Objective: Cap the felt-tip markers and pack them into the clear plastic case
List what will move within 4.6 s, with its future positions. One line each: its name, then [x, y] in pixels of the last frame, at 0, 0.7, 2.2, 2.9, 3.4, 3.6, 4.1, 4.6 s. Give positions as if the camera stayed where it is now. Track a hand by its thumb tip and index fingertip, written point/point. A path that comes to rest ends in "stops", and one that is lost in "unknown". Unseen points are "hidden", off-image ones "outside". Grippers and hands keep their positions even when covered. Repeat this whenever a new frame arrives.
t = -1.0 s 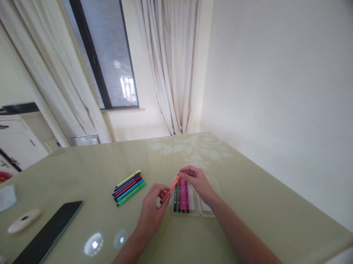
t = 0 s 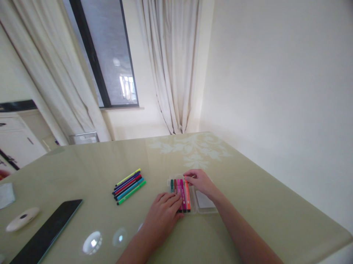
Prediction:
clear plastic marker case: [194, 197] [193, 197] [193, 197] [191, 197] [185, 192] [177, 189] stops
orange marker: [188, 196] [187, 192] [167, 191] stops
bright green marker: [132, 193] [132, 193] [190, 192] [186, 196] [180, 192] [172, 190] stops
light blue marker: [131, 189] [131, 189] [131, 189] [131, 189] [131, 189] [131, 189] [136, 186] [167, 188]
left hand: [182, 214]/[185, 200] [182, 214]/[194, 204] [184, 214]/[188, 199] [183, 214]/[191, 204] [178, 210]/[185, 201] [169, 198]/[174, 191] [135, 187]/[134, 187] [167, 190]/[168, 187]
right hand: [185, 178]/[182, 177] [186, 182]/[184, 181] [187, 173]/[187, 174] [184, 182]/[183, 182] [184, 181]/[182, 176] [185, 178]/[184, 174] [185, 178]/[184, 176] [171, 184]/[171, 182]

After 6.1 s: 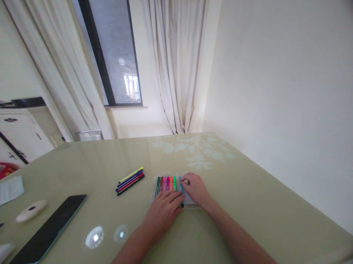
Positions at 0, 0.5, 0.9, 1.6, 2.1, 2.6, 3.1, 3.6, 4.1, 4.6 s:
black marker: [131, 185] [131, 185] [135, 181] [170, 186] [188, 194] [185, 192] stops
red marker: [131, 183] [131, 183] [131, 183] [131, 183] [131, 183] [131, 183] [131, 183] [131, 183] [137, 181] [172, 184]
left hand: [180, 207]/[186, 198] [180, 206]/[186, 200] [133, 184]/[133, 181] [171, 190]/[172, 185] [180, 208]/[188, 197] [181, 208]/[189, 201] [181, 207]/[189, 202] [182, 205]/[189, 197] [135, 183]/[135, 184] [170, 186]/[173, 183]
right hand: [182, 182]/[178, 183] [181, 184]/[179, 184] [182, 180]/[181, 182] [179, 175]/[177, 175] [184, 174]/[183, 176] [184, 179]/[183, 180] [184, 181]/[184, 183] [184, 181]/[182, 183] [184, 182]/[182, 182] [179, 176]/[178, 176]

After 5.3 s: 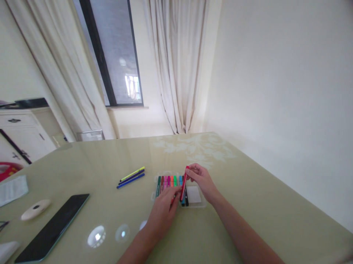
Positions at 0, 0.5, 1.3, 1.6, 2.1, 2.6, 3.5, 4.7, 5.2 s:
red marker: [184, 183] [190, 187] [188, 190] [188, 190] [182, 187] stops
dark blue marker: [131, 181] [131, 181] [131, 181] [131, 181] [134, 180] [170, 190] [187, 192] [184, 190] [184, 190]
dark purple marker: [132, 177] [132, 177] [132, 177] [132, 177] [132, 177] [132, 177] [132, 177] [157, 176] [193, 184]
left hand: [179, 195]/[184, 188] [182, 205]/[187, 193] [181, 205]/[192, 198] [181, 206]/[193, 199] [135, 181]/[137, 179] [175, 188]/[175, 183] [180, 206]/[191, 196] [153, 179]/[155, 181] [185, 211]/[189, 193]
right hand: [186, 170]/[187, 171] [187, 174]/[189, 173] [188, 183]/[185, 182] [189, 189]/[187, 185] [191, 176]/[190, 179] [176, 179]/[175, 181] [186, 177]/[186, 178] [179, 179]/[178, 179] [193, 166]/[191, 169]

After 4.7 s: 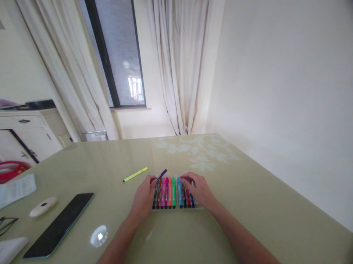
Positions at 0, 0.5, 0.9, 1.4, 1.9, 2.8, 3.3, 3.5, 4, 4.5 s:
dark purple marker: [160, 177] [195, 186] [192, 194] [191, 194] [190, 190] stops
yellow marker: [135, 175] [135, 175] [135, 175] [135, 175] [137, 178] [197, 188] [195, 194] [193, 194] [191, 193] [176, 183]
left hand: [155, 179]/[158, 182] [187, 213]/[192, 194] [182, 209]/[193, 199] [185, 211]/[194, 200] [133, 181]/[133, 181] [186, 210]/[197, 197] [189, 210]/[199, 201] [189, 209]/[198, 201] [187, 208]/[198, 200] [179, 194]/[179, 190]
right hand: [181, 180]/[180, 180] [195, 167]/[193, 170] [189, 179]/[189, 179] [191, 184]/[191, 185] [191, 176]/[190, 178] [194, 177]/[194, 174] [195, 182]/[192, 180] [193, 182]/[192, 179] [194, 180]/[192, 181] [196, 178]/[194, 179]

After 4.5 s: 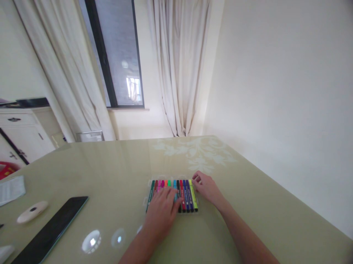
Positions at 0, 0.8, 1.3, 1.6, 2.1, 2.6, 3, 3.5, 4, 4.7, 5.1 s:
clear plastic marker case: [172, 195] [168, 184] [173, 188] [173, 188] [173, 188] [172, 190] [189, 191] [190, 183] [217, 170] stops
left hand: [177, 197]/[177, 193] [171, 191]/[167, 177] [174, 192]/[175, 184] [173, 191]/[174, 185] [173, 192]/[173, 185] [174, 192]/[173, 185] [183, 215]/[181, 189] [180, 210]/[176, 188] [181, 210]/[179, 189] [176, 213]/[187, 202] [171, 199]/[170, 208]
right hand: [194, 181]/[193, 181] [174, 185]/[173, 175] [175, 193]/[166, 186] [175, 193]/[165, 187] [183, 182]/[182, 168] [182, 182]/[177, 174] [194, 173]/[189, 172] [182, 190]/[181, 179] [207, 173]/[201, 162] [164, 206]/[165, 202] [174, 179]/[174, 189]

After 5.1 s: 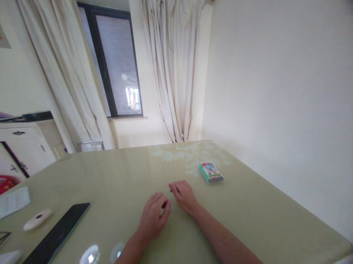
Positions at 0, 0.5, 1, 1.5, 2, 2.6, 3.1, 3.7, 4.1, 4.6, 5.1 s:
clear plastic marker case: [211, 173] [208, 174] [159, 193] [164, 197] [165, 198] [166, 195] [165, 196] [185, 198] [195, 201] stops
dark green and brown marker pair: hidden hidden hidden hidden hidden hidden [158, 189] [158, 189] [176, 204] [181, 191] [163, 191]
left hand: [168, 201]/[168, 210] [167, 202]/[162, 215] [165, 205]/[158, 187] [167, 199]/[170, 189] [171, 204]/[172, 192] [164, 196]/[168, 191] [152, 186]/[157, 184] [173, 218]/[173, 202] [178, 222]/[179, 206] [180, 220]/[174, 194] [160, 199]/[162, 187]
right hand: [171, 183]/[171, 193] [207, 172]/[212, 169] [169, 190]/[166, 186] [168, 200]/[162, 192] [168, 197]/[162, 193] [176, 186]/[172, 186] [181, 179]/[179, 172] [190, 179]/[184, 175] [177, 187]/[172, 190] [182, 173]/[184, 181] [180, 175]/[176, 178]

